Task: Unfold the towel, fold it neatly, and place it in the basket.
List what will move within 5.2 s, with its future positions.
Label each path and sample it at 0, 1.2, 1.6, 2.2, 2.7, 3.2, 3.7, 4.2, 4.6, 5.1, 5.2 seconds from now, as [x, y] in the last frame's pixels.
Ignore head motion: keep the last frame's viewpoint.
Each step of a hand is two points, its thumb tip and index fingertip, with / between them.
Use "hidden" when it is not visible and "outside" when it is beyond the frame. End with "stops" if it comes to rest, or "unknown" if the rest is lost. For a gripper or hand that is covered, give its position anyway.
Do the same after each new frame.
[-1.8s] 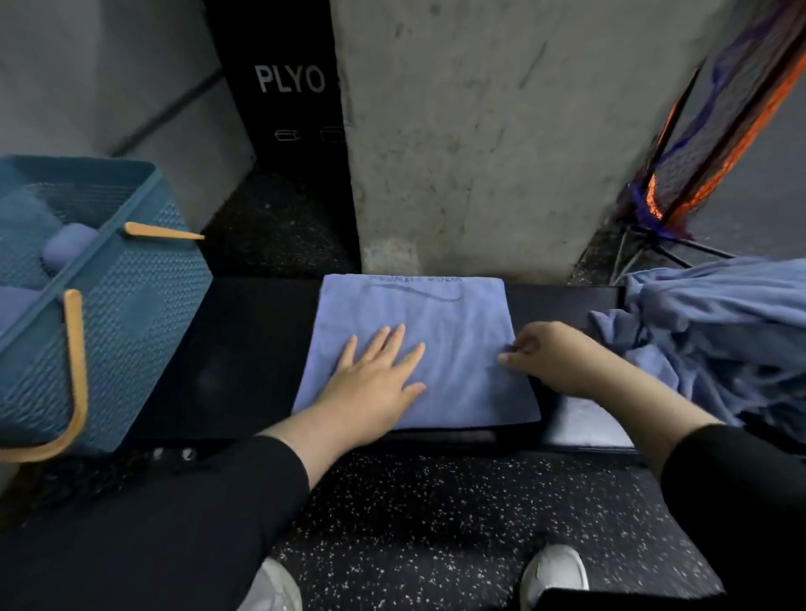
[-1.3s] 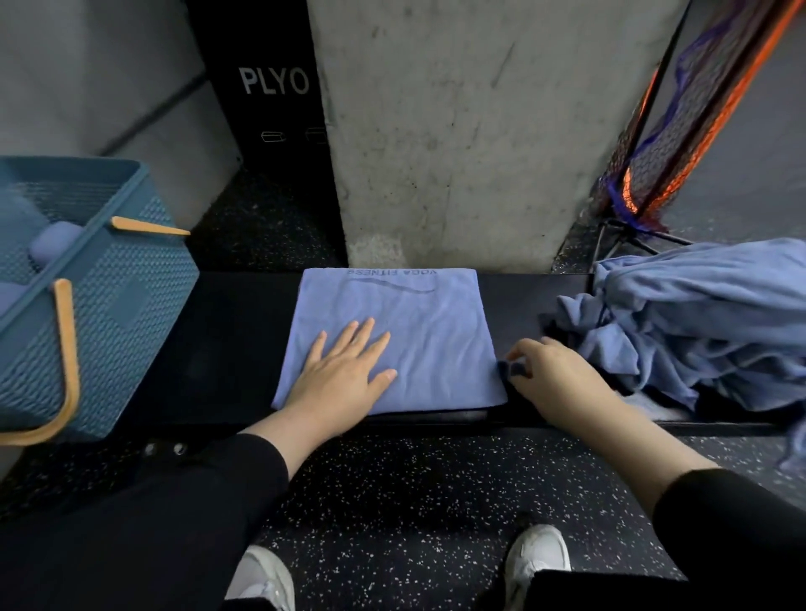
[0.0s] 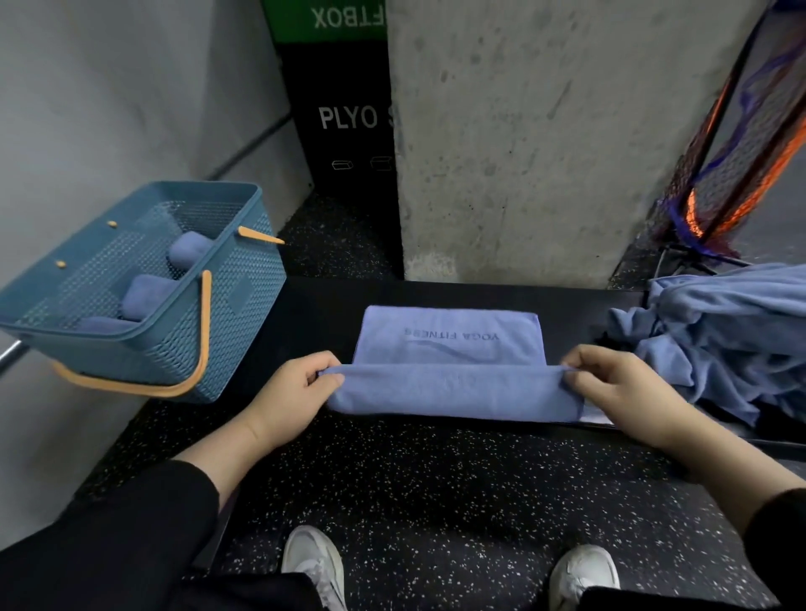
blue yoga fitness towel: [451, 372] [443, 351] [439, 334] [436, 336] [439, 329] [453, 359] [448, 352] [453, 358] [455, 358] [451, 351] [453, 350]
left hand: [342, 375]/[335, 389] [414, 360]/[414, 327] [401, 353]/[388, 334] [392, 414]/[405, 372] [414, 414]/[413, 379] [413, 351]/[412, 362] [432, 337]/[431, 317] [433, 370]/[430, 331] [440, 415]/[435, 359] [428, 345]/[417, 349] [429, 342]/[421, 331]
right hand: [563, 375]/[565, 386] [462, 364]/[463, 331] [442, 370]/[444, 371] [497, 397]/[465, 375] [478, 377]/[472, 377] [487, 334]/[492, 354] [467, 325]/[465, 311] [482, 368]/[473, 332] [490, 393]/[482, 370] [484, 344]/[490, 343] [486, 343]/[490, 333]

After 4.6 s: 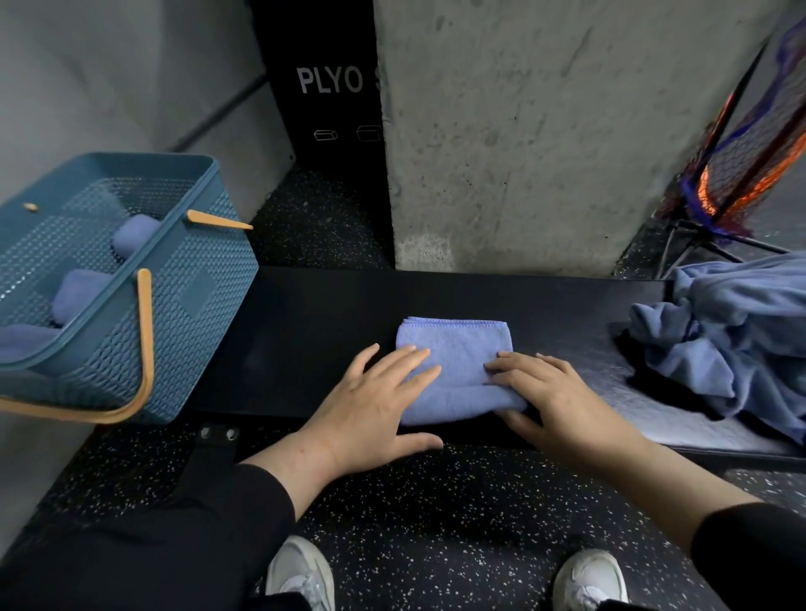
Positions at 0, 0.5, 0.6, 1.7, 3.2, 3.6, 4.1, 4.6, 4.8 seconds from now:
blue yoga fitness towel: [457, 372] [454, 366] [455, 364] [426, 354] [111, 248] stops
left hand: [439, 435]/[432, 366] [424, 353]/[410, 357] [425, 348]/[416, 335] [414, 335]/[400, 316] outside outside [198, 179]/[208, 169] [580, 333]/[568, 316] [607, 327]/[597, 310]
right hand: [498, 409]/[488, 380] [491, 350]/[497, 348] [492, 348]/[497, 336] [447, 374]/[442, 339] [127, 243]/[151, 240] [109, 210]/[135, 212] [277, 162]/[285, 154] [736, 347]/[735, 316] outside

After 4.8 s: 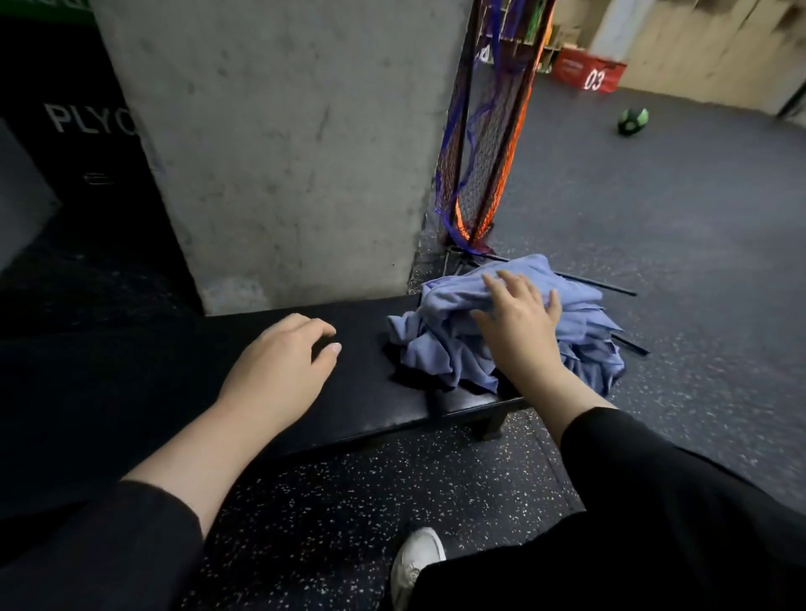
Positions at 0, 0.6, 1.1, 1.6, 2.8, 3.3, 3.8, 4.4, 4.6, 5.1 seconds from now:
blue yoga fitness towel: [485, 290] [448, 255] [291, 277] [127, 334] [149, 359] [138, 360] [26, 358] [103, 401] [157, 376] [244, 403]
left hand: [335, 339]/[333, 327] [360, 302]/[352, 267] [280, 259]/[299, 254] [2, 219]/[42, 221] [123, 271]/[153, 285] [16, 255]/[41, 271] outside outside outside [188, 367]/[182, 337]
right hand: [479, 314]/[488, 278] [471, 218]/[458, 211] [295, 258]/[279, 245] [196, 264]/[209, 282] [179, 271]/[162, 276] [257, 347]/[282, 345] [281, 185]/[262, 201] [313, 169]/[302, 178] [304, 172]/[297, 179] [257, 316]/[281, 270]

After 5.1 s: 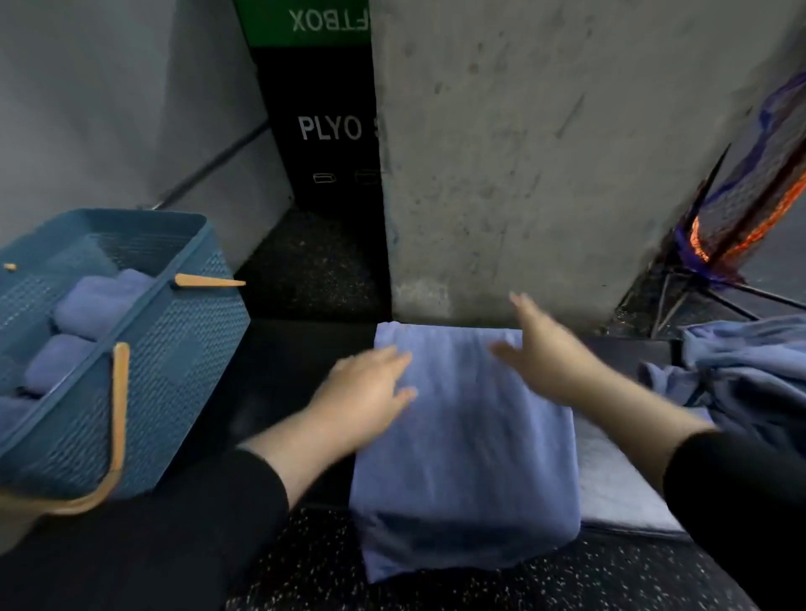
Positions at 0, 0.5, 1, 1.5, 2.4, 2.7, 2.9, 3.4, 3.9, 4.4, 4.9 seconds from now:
blue yoga fitness towel: [463, 441] [456, 440] [455, 442] [453, 439] [434, 429] [433, 427] [434, 423] stops
left hand: [415, 388]/[407, 351] [407, 382]/[398, 343] [456, 401]/[449, 357] [443, 393]/[434, 349] [424, 371]/[420, 336] [457, 426]/[444, 374] [452, 424]/[444, 373] [428, 428]/[420, 390] [377, 532]/[381, 444] [340, 538]/[356, 472] [344, 490]/[339, 502]
right hand: [487, 343]/[514, 292] [495, 383]/[508, 343] [531, 362]/[542, 371] [533, 348]/[541, 341] [495, 406]/[529, 370] [501, 385]/[511, 388] [502, 366]/[521, 367] [544, 416]/[548, 416] [541, 442]/[542, 432] [558, 552]/[545, 498] [561, 493]/[572, 494]

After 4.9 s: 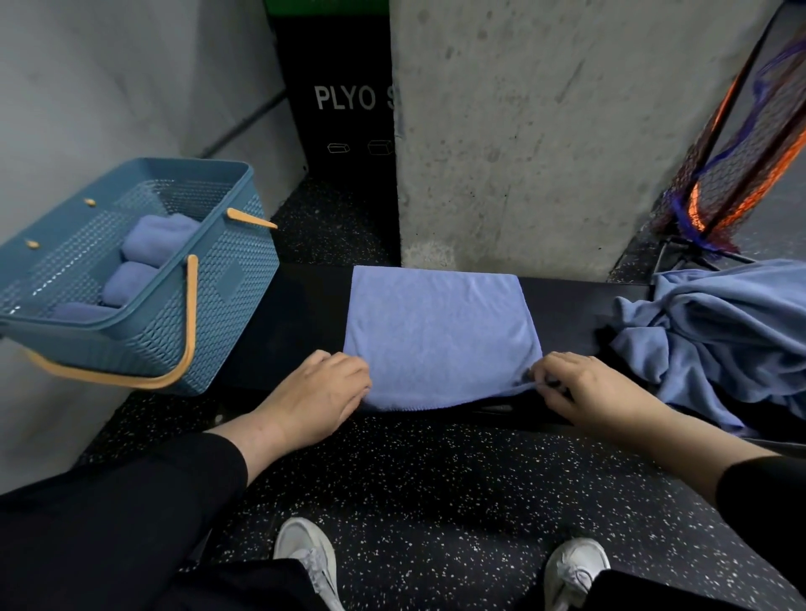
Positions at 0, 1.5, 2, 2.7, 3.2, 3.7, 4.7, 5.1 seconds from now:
blue yoga fitness towel: [440, 338] [441, 343] [437, 329] [448, 360] [452, 336] [444, 353] [445, 352] [443, 364]
left hand: [363, 385]/[358, 396] [356, 357]/[356, 372] [361, 280]/[356, 298] [366, 329]/[345, 346] [357, 256]/[366, 268] [368, 291]/[363, 309] [358, 268]/[358, 289] [364, 304]/[352, 322]
right hand: [538, 388]/[547, 389] [536, 324]/[538, 340] [519, 291]/[515, 306] [533, 343]/[533, 359] [543, 268]/[531, 273] [515, 301]/[517, 314] [530, 268]/[527, 289] [519, 316]/[527, 333]

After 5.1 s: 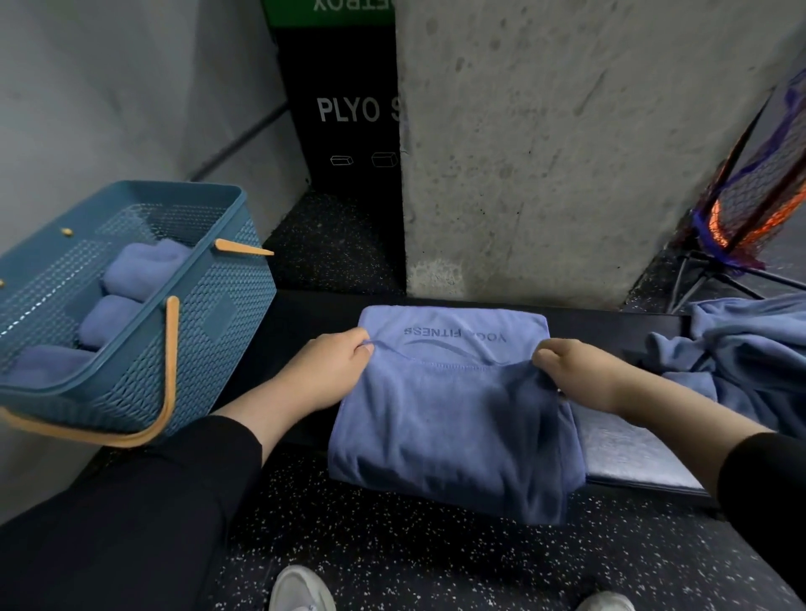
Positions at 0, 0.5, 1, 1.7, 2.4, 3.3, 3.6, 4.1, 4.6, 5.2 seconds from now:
blue yoga fitness towel: [456, 409] [452, 408] [453, 403] [454, 405] [454, 399] [471, 383] [487, 346] [472, 398] [457, 392] [456, 387]
left hand: [367, 342]/[354, 361] [351, 319]/[340, 342] [362, 306]/[359, 318] [372, 325]/[380, 310] [365, 320]/[379, 317] [319, 260]/[329, 235] [268, 211]/[282, 235] [323, 236]/[326, 272] [408, 299]/[405, 290] [430, 356]/[426, 320]
right hand: [542, 356]/[553, 377] [544, 321]/[547, 336] [533, 306]/[543, 313] [526, 330]/[523, 310] [542, 330]/[532, 321] [642, 254]/[629, 251] [717, 213]/[714, 234] [630, 230]/[626, 256] [513, 308]/[531, 294] [505, 353]/[517, 318]

